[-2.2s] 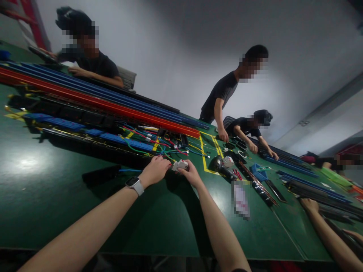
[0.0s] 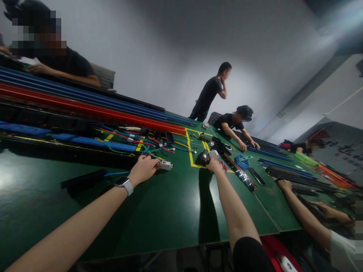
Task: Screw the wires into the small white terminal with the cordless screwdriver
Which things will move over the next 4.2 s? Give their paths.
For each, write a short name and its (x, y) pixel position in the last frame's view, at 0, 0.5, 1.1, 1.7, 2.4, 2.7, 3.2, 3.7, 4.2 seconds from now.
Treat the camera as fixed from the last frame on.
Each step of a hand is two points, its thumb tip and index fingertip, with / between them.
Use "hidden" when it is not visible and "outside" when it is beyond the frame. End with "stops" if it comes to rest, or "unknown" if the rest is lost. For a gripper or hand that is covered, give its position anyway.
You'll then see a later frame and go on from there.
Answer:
small white terminal block: (165, 165) (165, 165) (169, 164) (176, 164) (178, 161) stops
black cordless screwdriver: (205, 159) (201, 160) (205, 164) (199, 187) (187, 181) stops
left hand: (160, 166)/(160, 163) (162, 167)/(161, 163) (166, 165)/(164, 162) (172, 165)/(171, 163) (174, 161)/(172, 159) stops
right hand: (208, 165)/(211, 159) (201, 166)/(205, 163) (199, 167)/(199, 165) (189, 189)/(189, 188) (181, 188)/(182, 185) (181, 187)/(182, 183) stops

